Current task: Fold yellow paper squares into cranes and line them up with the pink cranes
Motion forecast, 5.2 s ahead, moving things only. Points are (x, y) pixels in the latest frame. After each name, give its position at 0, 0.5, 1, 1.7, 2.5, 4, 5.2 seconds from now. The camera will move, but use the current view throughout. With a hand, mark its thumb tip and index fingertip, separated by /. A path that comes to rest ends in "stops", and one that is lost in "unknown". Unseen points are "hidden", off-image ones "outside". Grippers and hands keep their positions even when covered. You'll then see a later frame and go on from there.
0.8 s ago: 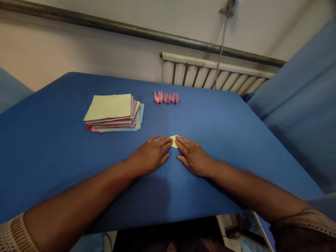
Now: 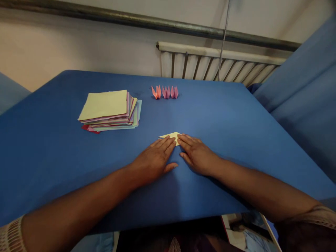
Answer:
left hand: (177, 164)/(177, 143) (174, 147)/(175, 144) (175, 145)/(174, 143) (172, 139)/(169, 142) (169, 144)/(176, 144) (174, 136)/(178, 127) (173, 142)/(177, 139)
right hand: (181, 154)/(175, 141) (183, 145)/(179, 143) (181, 141)/(180, 143) (182, 149)/(176, 142) (182, 150)/(180, 144) (179, 152)/(175, 143) (180, 152)/(176, 142)

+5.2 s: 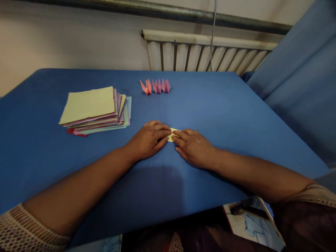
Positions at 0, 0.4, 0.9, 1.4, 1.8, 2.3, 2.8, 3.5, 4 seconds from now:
folded yellow origami paper: (172, 134) (172, 134) (172, 134) (171, 134) (171, 134) (173, 134) (171, 136) (165, 124) (165, 132)
left hand: (168, 138)/(172, 135) (169, 139)/(171, 138) (169, 139)/(167, 139) (168, 131)/(168, 133) (165, 133)/(167, 133) (165, 137)/(168, 136) (168, 134)/(165, 134) (161, 125)/(162, 125) (160, 139)/(162, 138)
right hand: (176, 148)/(171, 139) (176, 140)/(172, 137) (175, 136)/(174, 137) (176, 131)/(175, 133) (176, 132)/(175, 133) (187, 138)/(186, 135) (171, 132)/(175, 127) (168, 123)/(168, 125) (168, 137)/(169, 136)

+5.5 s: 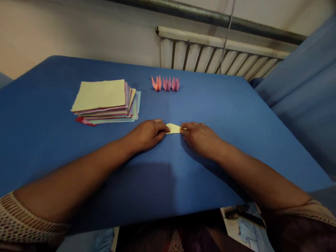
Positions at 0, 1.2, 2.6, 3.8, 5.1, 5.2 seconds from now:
left hand: (165, 134)/(171, 134) (167, 127)/(167, 125) (167, 127)/(168, 124) (167, 134)/(168, 132) (169, 132)/(167, 132) (169, 132)/(167, 132)
right hand: (185, 136)/(180, 134) (174, 139)/(169, 134) (174, 140)/(169, 133) (175, 139)/(169, 133) (175, 132)/(172, 131) (175, 131)/(172, 131)

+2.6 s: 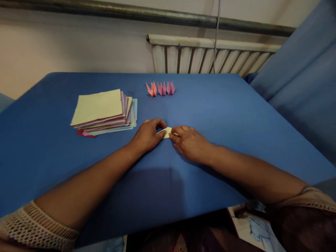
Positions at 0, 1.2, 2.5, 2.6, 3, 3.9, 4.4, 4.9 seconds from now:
left hand: (166, 132)/(167, 128) (166, 138)/(168, 136) (168, 137)/(167, 137) (168, 136)/(167, 137) (167, 133)/(165, 134) (175, 150)/(172, 131) (177, 158)/(171, 133) (170, 162)/(163, 136)
right hand: (174, 144)/(169, 138) (175, 143)/(168, 137) (174, 135)/(171, 135) (174, 134)/(172, 135) (173, 132)/(172, 134) (171, 148)/(168, 134) (184, 141)/(189, 127) (171, 148)/(170, 132)

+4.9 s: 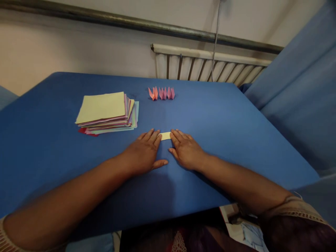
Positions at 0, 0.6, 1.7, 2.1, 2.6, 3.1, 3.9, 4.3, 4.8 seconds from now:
folded yellow origami paper: (166, 136) (166, 136) (162, 128) (166, 128) (167, 130) (165, 135) (165, 139) (165, 136) (167, 131)
left hand: (167, 162)/(162, 138) (165, 135)/(165, 133) (166, 127)/(160, 129) (166, 126)/(162, 128) (167, 126)/(164, 128) (164, 124)/(161, 126) (166, 124)/(162, 128) (162, 119)/(163, 125) (168, 126)/(165, 128)
right hand: (169, 149)/(169, 134) (169, 148)/(167, 134) (167, 131)/(170, 119) (164, 124)/(167, 129) (165, 126)/(170, 132) (163, 132)/(167, 136) (161, 136)/(166, 139) (162, 133)/(167, 136) (166, 127)/(168, 130)

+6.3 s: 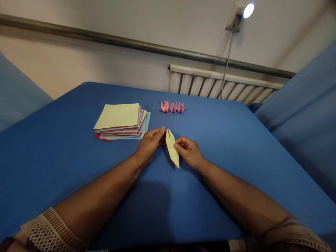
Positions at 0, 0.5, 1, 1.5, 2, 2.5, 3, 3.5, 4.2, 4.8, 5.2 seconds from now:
folded yellow origami paper: (172, 148) (178, 142) (178, 142) (177, 141) (176, 141) (176, 142) (175, 147) (178, 148) (175, 145) (179, 133) (174, 137)
left hand: (170, 130)/(170, 135) (176, 141)/(176, 138) (177, 144)/(175, 138) (176, 138)/(175, 135) (178, 139)/(173, 138) (178, 140)/(171, 134) (179, 141)/(172, 142) (178, 138)/(175, 141) (178, 137)/(171, 137) (180, 142)/(180, 137) (176, 137)/(173, 133)
right hand: (173, 145)/(175, 147) (179, 139)/(181, 133) (180, 140)/(178, 137) (180, 141)/(178, 136) (178, 140)/(181, 139) (177, 140)/(179, 140) (178, 139)/(179, 144) (179, 139)/(181, 146) (179, 138)/(179, 143) (178, 143)/(179, 139) (178, 141)/(182, 138)

